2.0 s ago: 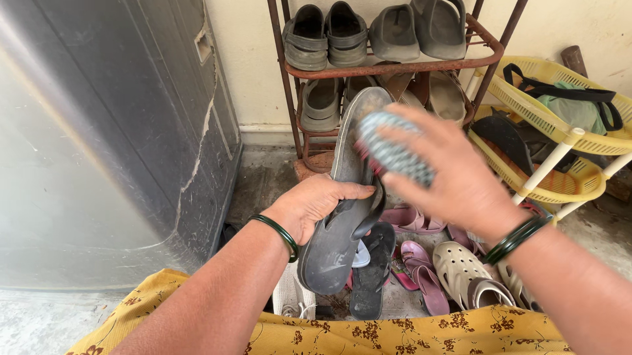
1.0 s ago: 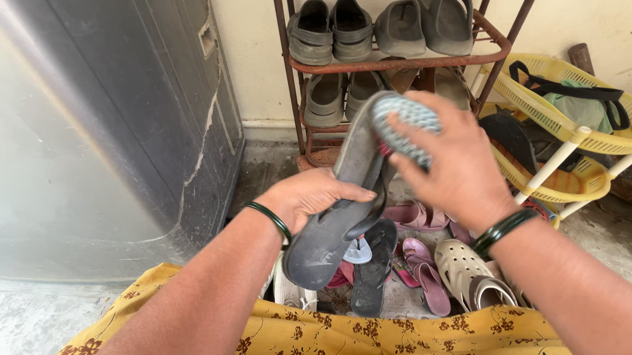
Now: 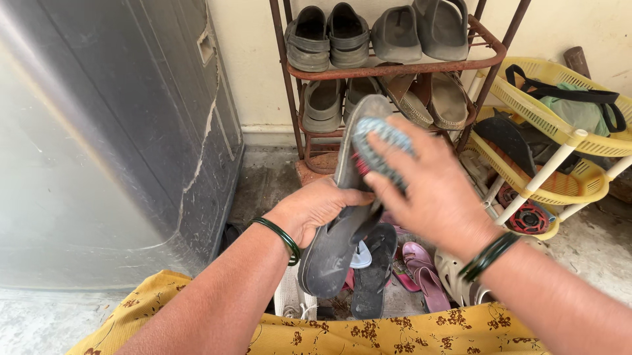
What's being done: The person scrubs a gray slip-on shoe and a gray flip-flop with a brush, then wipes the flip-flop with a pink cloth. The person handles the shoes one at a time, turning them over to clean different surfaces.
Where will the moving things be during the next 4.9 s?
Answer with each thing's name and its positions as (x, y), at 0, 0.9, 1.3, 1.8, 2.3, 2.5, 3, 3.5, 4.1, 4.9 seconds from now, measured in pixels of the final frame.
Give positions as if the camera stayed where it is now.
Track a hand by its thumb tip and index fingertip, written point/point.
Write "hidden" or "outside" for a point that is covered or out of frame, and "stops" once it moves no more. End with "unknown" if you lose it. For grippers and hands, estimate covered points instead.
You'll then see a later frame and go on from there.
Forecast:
gray Nike flip-flop: (346, 205) (346, 208) (334, 200) (340, 193) (350, 195) (340, 194) (349, 199) (319, 174) (311, 172) (289, 172)
blue scrub brush with red and black bristles: (383, 153) (400, 137) (362, 170) (368, 158) (415, 122) (398, 154) (414, 136) (502, 61) (377, 133) (393, 114)
left hand: (375, 197)/(377, 199) (373, 204)/(376, 206) (360, 187)/(362, 183) (369, 200)/(374, 189) (330, 133)/(390, 181) (316, 135)/(378, 168) (350, 153)/(384, 176) (305, 126)/(336, 156) (331, 178)/(296, 171) (303, 189)/(265, 154)
right hand: (377, 179)/(379, 138) (392, 166)/(392, 127) (353, 204)/(355, 160) (369, 180)/(365, 139) (398, 153)/(402, 107) (389, 184)/(382, 140) (402, 168)/(397, 130) (515, 55)/(508, 38) (407, 129)/(397, 128) (392, 131)/(420, 120)

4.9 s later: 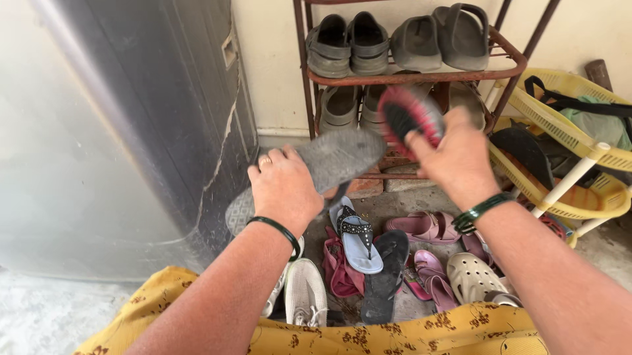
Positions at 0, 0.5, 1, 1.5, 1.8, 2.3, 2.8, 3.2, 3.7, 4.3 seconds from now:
gray Nike flip-flop: (306, 176) (310, 170) (321, 175) (335, 179) (312, 171) (318, 177) (330, 192) (352, 204) (346, 203) (344, 208)
blue scrub brush with red and black bristles: (411, 121) (430, 150) (449, 123) (417, 90) (380, 150) (382, 155) (396, 147) (428, 127) (419, 134) (411, 142)
left hand: (319, 192)/(283, 157) (329, 189)/(284, 154) (339, 174)/(331, 151) (321, 144)/(356, 172) (299, 137)/(340, 163) (313, 145)/(344, 163) (325, 163)/(354, 181) (348, 172)/(376, 210) (340, 175)/(366, 201) (358, 187)/(365, 208)
right hand: (410, 138)/(438, 128) (453, 175)/(421, 128) (438, 142)/(447, 109) (415, 121)/(431, 82) (394, 183)/(359, 153) (397, 193)/(364, 154) (406, 191)/(376, 149) (425, 165)/(405, 118) (421, 173)/(400, 126) (420, 177)/(390, 135)

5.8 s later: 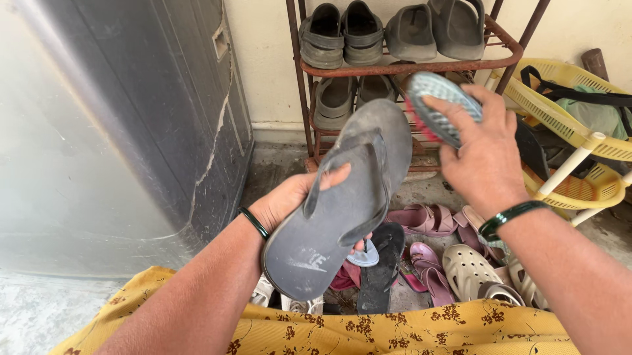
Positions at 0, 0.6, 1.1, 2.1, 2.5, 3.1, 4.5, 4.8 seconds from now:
gray Nike flip-flop: (344, 199) (344, 208) (332, 199) (323, 178) (322, 178) (295, 155) (308, 136) (329, 157)
blue scrub brush with red and black bristles: (442, 109) (418, 121) (392, 126) (320, 137) (312, 143) (342, 174) (321, 167) (353, 140)
left hand: (343, 168)/(371, 203) (345, 177)/(369, 208) (334, 163)/(365, 196) (320, 133)/(348, 142) (305, 128)/(333, 141) (269, 112)/(304, 125) (276, 116)/(316, 135) (304, 126)/(341, 145)
right hand: (445, 153)/(422, 104) (432, 162)/(400, 117) (418, 167)/(384, 126) (367, 171)/(311, 136) (346, 181)/(301, 128) (371, 209)/(326, 159) (321, 199)/(320, 152) (344, 169)/(347, 124)

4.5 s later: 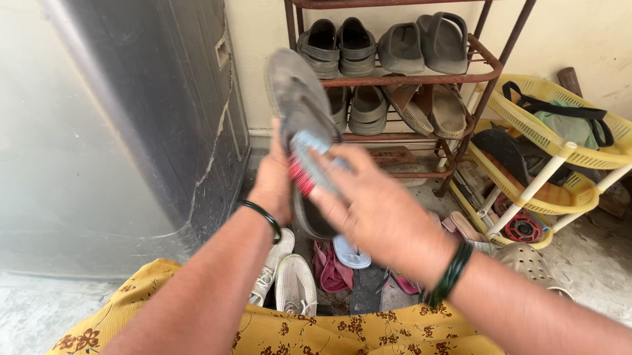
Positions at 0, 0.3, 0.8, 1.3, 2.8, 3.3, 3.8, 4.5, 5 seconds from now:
gray Nike flip-flop: (304, 140) (324, 159) (328, 168) (324, 171) (310, 133) (311, 137) (311, 137) (240, 81) (242, 81)
blue scrub brush with red and black bristles: (318, 166) (346, 142) (339, 143) (333, 144) (330, 129) (327, 127) (331, 136) (408, 53) (369, 75)
left hand: (274, 120)/(311, 139) (301, 130)/(335, 149) (300, 133)/(334, 159) (294, 132)/(329, 159) (287, 116)/(314, 125) (298, 126)/(310, 115) (303, 129)/(295, 109) (213, 62)/(229, 62) (240, 79)/(217, 57)
right hand: (318, 195)/(317, 153) (339, 168)/(342, 127) (332, 174)/(331, 128) (330, 177)/(325, 132) (331, 149)/(329, 112) (332, 143)/(338, 113) (333, 146)/(332, 129) (471, 43)/(418, 47) (421, 77)/(383, 94)

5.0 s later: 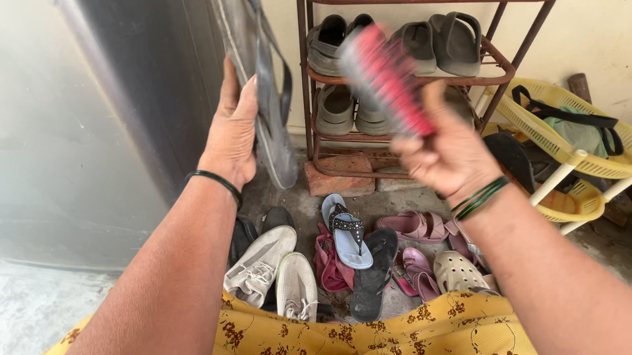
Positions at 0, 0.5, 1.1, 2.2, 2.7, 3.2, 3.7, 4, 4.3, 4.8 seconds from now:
gray Nike flip-flop: (259, 84) (252, 89) (271, 114) (309, 153) (316, 160) (329, 184) (335, 185) (306, 144) (337, 187) (341, 203)
blue scrub brush with red and black bristles: (387, 82) (388, 107) (379, 110) (318, 132) (312, 131) (332, 116) (349, 100) (309, 140) (357, 102) (348, 127)
left hand: (258, 82)/(235, 59) (234, 83)/(243, 70) (211, 85)/(289, 97) (332, 153)/(324, 133) (337, 156)/(331, 144) (362, 185)/(358, 163) (366, 204)/(360, 169) (330, 168)/(318, 143) (372, 207)/(355, 157) (371, 210)/(373, 198)
right hand: (441, 85)/(401, 101) (419, 139)/(392, 137) (395, 119)/(380, 111) (323, 161)/(319, 99) (315, 169)/(325, 111) (330, 153)/(333, 96) (340, 137)/(343, 92) (300, 184)/(300, 139) (338, 140)/(347, 88) (348, 167)/(377, 104)

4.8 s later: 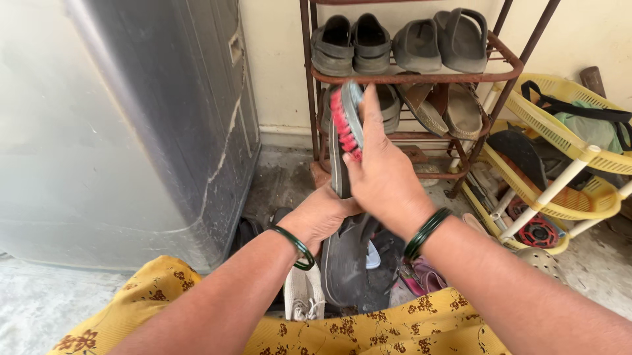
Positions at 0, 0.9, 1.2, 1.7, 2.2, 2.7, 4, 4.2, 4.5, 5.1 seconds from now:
gray Nike flip-flop: (343, 197) (309, 196) (314, 197) (321, 199) (326, 197) (329, 199) (259, 138) (267, 156) (320, 197) (299, 232)
blue scrub brush with red and black bristles: (349, 120) (346, 128) (363, 123) (376, 120) (386, 103) (388, 109) (335, 184) (372, 200) (363, 222) (322, 274)
left hand: (373, 203)/(375, 192) (331, 178)/(344, 190) (333, 184)/(343, 193) (343, 189)/(353, 196) (342, 190)/(352, 188) (348, 192)/(357, 189) (223, 107)/(271, 124) (233, 122)/(273, 145) (313, 159)/(338, 191) (301, 188)/(320, 218)
right hand: (349, 160)/(377, 97) (356, 169)/(338, 133) (371, 157)/(356, 122) (381, 147)/(369, 110) (387, 137)/(379, 96) (394, 140)/(388, 98) (347, 219)/(339, 179) (377, 227)/(363, 188) (346, 230)/(351, 191) (323, 291)/(325, 267)

